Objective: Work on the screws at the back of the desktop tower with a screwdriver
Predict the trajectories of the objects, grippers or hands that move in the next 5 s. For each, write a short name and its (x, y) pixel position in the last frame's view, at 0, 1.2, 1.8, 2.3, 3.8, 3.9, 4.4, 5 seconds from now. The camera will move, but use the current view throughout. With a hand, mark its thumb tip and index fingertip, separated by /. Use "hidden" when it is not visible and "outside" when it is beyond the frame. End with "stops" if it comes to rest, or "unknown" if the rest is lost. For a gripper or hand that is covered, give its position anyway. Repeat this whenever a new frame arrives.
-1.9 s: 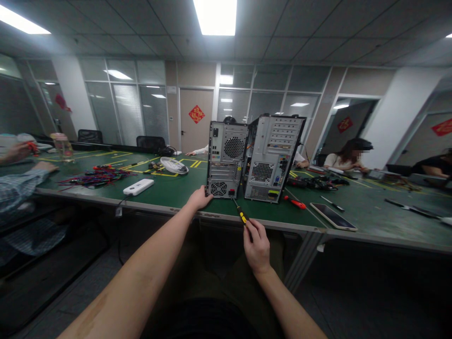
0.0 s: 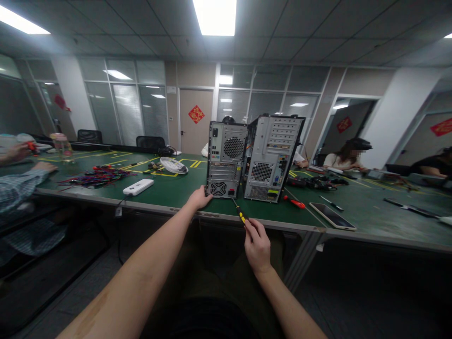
right hand: (247, 228)/(243, 221) (244, 228)/(242, 222) (244, 228)/(242, 223) (244, 228)/(242, 223) (238, 226)/(235, 221) stops

